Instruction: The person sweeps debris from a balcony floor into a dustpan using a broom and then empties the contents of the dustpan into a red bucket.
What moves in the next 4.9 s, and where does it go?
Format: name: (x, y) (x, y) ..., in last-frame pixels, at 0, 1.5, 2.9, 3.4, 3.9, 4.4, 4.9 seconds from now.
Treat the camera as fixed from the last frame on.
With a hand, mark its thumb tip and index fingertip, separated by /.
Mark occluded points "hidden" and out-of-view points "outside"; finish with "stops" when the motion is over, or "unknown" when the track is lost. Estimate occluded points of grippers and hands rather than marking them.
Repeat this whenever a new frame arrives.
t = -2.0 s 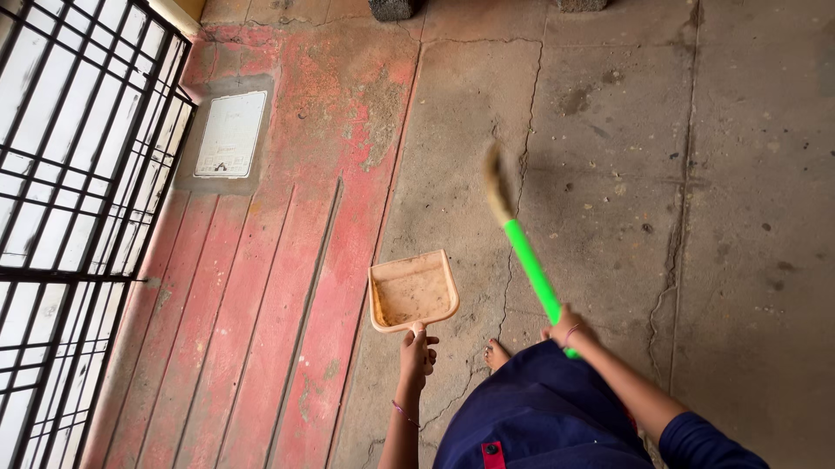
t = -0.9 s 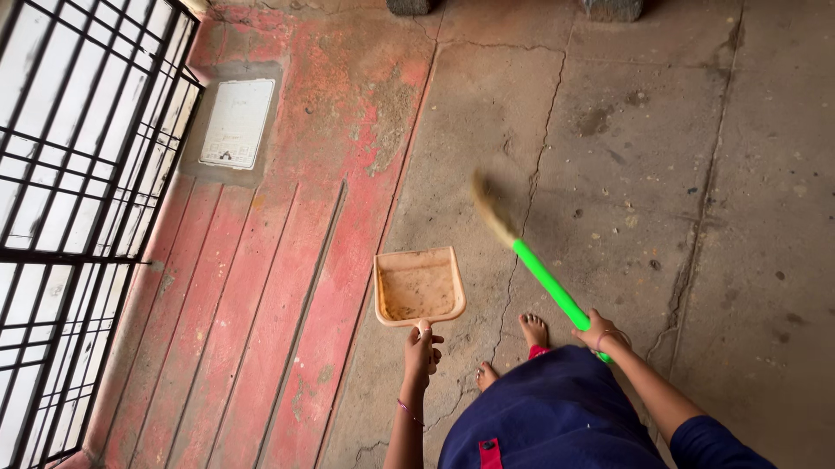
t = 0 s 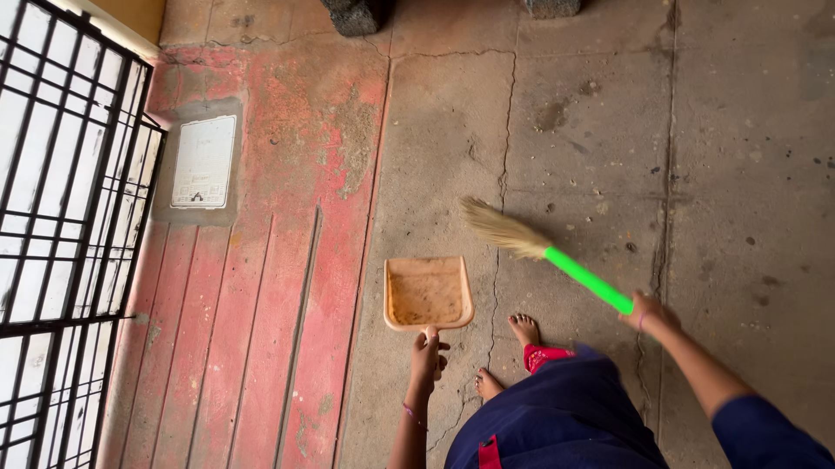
peach plastic dustpan: (428, 296) (494, 309) (713, 275) (718, 232) (679, 175) (660, 191) (675, 167)
grass broom with green handle: (558, 259) (699, 294) outside outside outside (785, 75) (772, 32)
left hand: (435, 333)/(437, 331) (502, 354)/(502, 351) (736, 315)/(729, 316) (741, 270)/(733, 272) (698, 210)/(693, 217) (689, 218)/(683, 223) (707, 191)/(702, 197)
right hand: (613, 316)/(634, 297) (794, 350)/(802, 331) outside outside outside (821, 136)/(827, 119) (832, 101)/outside

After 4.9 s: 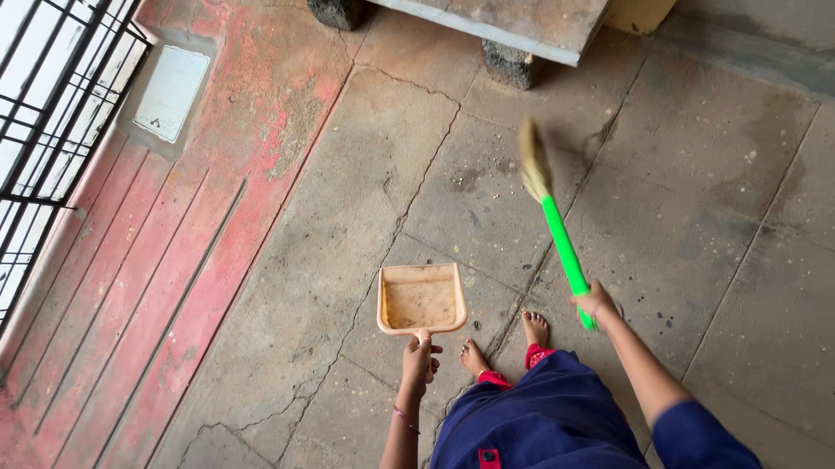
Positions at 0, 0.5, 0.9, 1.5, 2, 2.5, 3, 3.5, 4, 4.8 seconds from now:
peach plastic dustpan: (421, 301) (423, 310) (408, 318) (407, 331) (421, 307) (442, 298) (421, 274) (358, 264) (329, 246) (314, 245)
grass broom with green handle: (553, 216) (524, 232) (517, 215) (488, 219) (568, 213) (564, 180) (545, 177) (442, 173) (445, 226) (419, 173)
left hand: (427, 334)/(432, 334) (430, 341)/(436, 343) (418, 347)/(424, 348) (419, 359)/(424, 359) (432, 339)/(436, 336) (453, 331)/(456, 331) (431, 305)/(437, 307) (363, 293)/(371, 294) (331, 274)/(340, 277) (316, 273)/(324, 275)
right hand: (563, 298)/(580, 288) (536, 301)/(553, 281) (539, 292)/(552, 284) (503, 277)/(514, 265) (600, 312)/(613, 292) (583, 246)/(594, 223) (561, 256)/(575, 240) (456, 230)/(467, 216) (441, 277)/(453, 271) (436, 244)/(450, 231)

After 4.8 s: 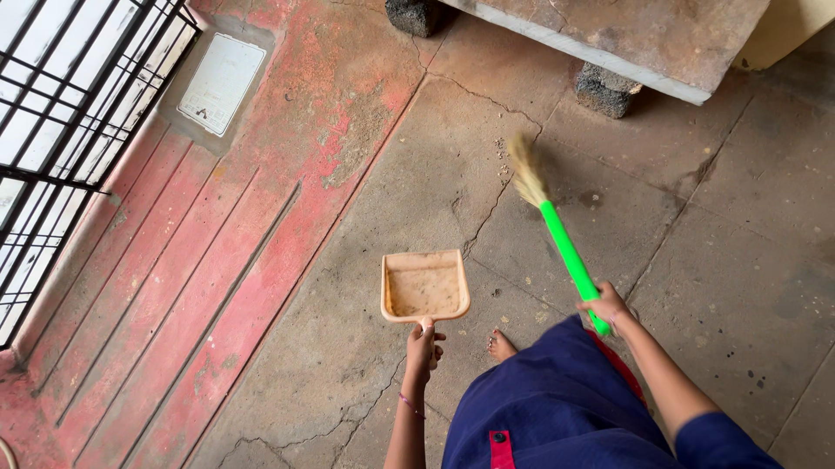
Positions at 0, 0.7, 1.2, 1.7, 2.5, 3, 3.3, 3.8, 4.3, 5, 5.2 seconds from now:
peach plastic dustpan: (425, 288) (435, 272) (443, 258) (443, 257) (456, 244) (447, 248) (456, 230) (468, 228) (495, 208) (503, 216) (496, 217)
grass broom with green handle: (553, 220) (504, 184) (589, 206) (554, 177) (577, 160) (586, 172) (574, 147) (582, 166) (660, 180) (604, 180) (608, 160)
left hand: (430, 321)/(433, 322) (445, 304)/(448, 307) (452, 290)/(457, 293) (453, 289)/(458, 291) (465, 278)/(467, 279) (458, 278)/(461, 281) (466, 265)/(468, 267) (476, 260)/(479, 264) (496, 241)/(495, 248) (503, 251)/(502, 254) (499, 255)/(499, 256)
right hand: (571, 303)/(586, 289) (519, 252)/(535, 238) (593, 273)/(609, 254) (582, 265)/(590, 249) (624, 254)/(631, 227) (604, 242)/(609, 236) (603, 230)/(610, 223) (594, 229)/(604, 217) (664, 274)/(674, 264) (628, 250)/(638, 233) (635, 245)/(647, 224)

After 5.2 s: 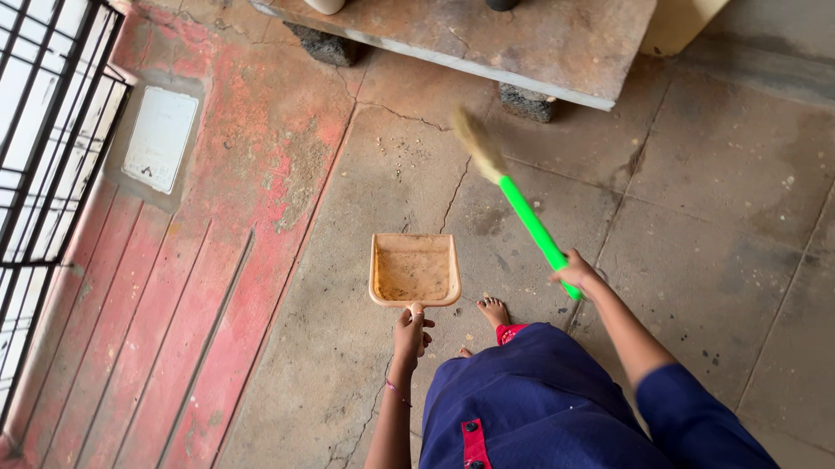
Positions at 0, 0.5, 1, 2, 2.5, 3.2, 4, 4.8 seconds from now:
peach plastic dustpan: (414, 272) (402, 287) (394, 280) (313, 246) (287, 230) (291, 218) (303, 231) (237, 230)
grass broom with green handle: (514, 195) (501, 209) (509, 207) (438, 170) (431, 115) (396, 160) (393, 121) (284, 161)
left hand: (420, 311)/(423, 309) (413, 326)/(415, 323) (406, 318)/(410, 315) (316, 280)/(323, 280) (284, 262)/(291, 265) (290, 247)/(297, 250) (304, 258)/(311, 262) (237, 254)/(250, 259)
right hand: (549, 278)/(561, 253) (527, 275)/(536, 248) (526, 279)/(537, 258) (470, 233)/(477, 205) (434, 191)/(452, 171) (448, 224)/(450, 197) (435, 162)/(436, 149) (317, 226)/(330, 210)

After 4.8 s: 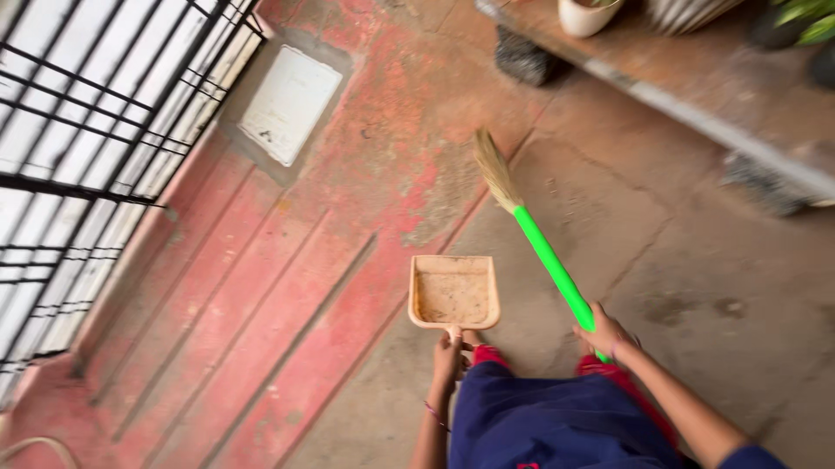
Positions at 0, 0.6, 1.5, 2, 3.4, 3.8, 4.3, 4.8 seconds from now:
peach plastic dustpan: (454, 294) (385, 296) (417, 285) (436, 301) (462, 372) (489, 414) (534, 396) (583, 325)
grass broom with green handle: (530, 228) (469, 171) (522, 203) (525, 254) (641, 351) (644, 374) (692, 351) (714, 251)
left hand: (457, 329)/(461, 332) (384, 326)/(389, 330) (413, 314)/(415, 318) (435, 330)/(439, 333) (464, 404)/(466, 405) (490, 448)/(488, 446) (544, 437)/(524, 428) (586, 356)/(571, 349)
right hand: (567, 325)/(579, 305) (477, 220)/(491, 217) (509, 260)/(516, 262) (522, 349)/(539, 337) (665, 459)/(687, 438) (629, 448)/(653, 431) outside/(753, 447) (767, 352)/(776, 319)

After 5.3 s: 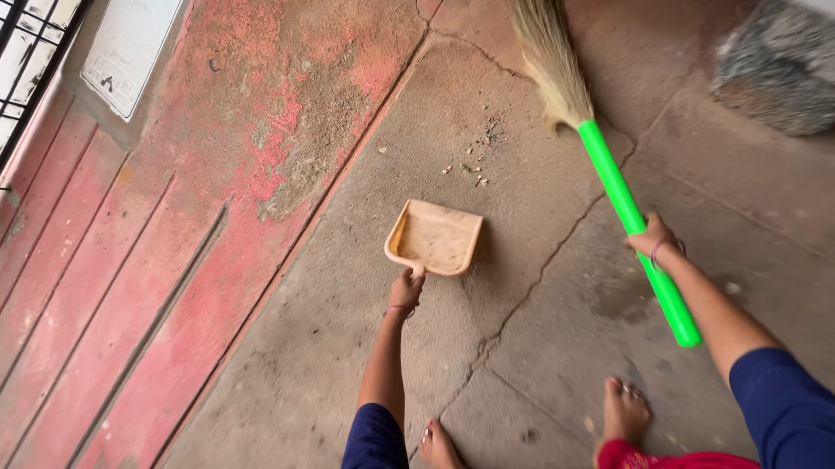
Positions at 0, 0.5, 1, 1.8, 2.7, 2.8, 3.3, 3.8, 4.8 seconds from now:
peach plastic dustpan: (433, 240) (439, 210) (452, 200) (448, 197) (435, 216) (433, 217) (427, 214) (426, 222) (422, 223)
grass broom with green handle: (599, 147) (583, 112) (578, 167) (577, 218) (568, 251) (577, 257) (606, 203) (573, 267) (580, 239)
left hand: (425, 272)/(416, 267) (411, 260)/(404, 238) (426, 247)/(421, 227) (422, 244)/(419, 224) (412, 256)/(410, 234) (412, 256)/(409, 233) (395, 261)/(392, 241) (395, 262)/(395, 242) (389, 272)/(385, 253)
right hand: (624, 242)/(639, 219) (609, 179)/(626, 166) (634, 235)/(648, 195) (653, 284)/(658, 262) (651, 326)/(653, 295) (665, 336)/(666, 301) (657, 293)/(671, 265) (655, 350)/(655, 308) (655, 328)/(663, 288)

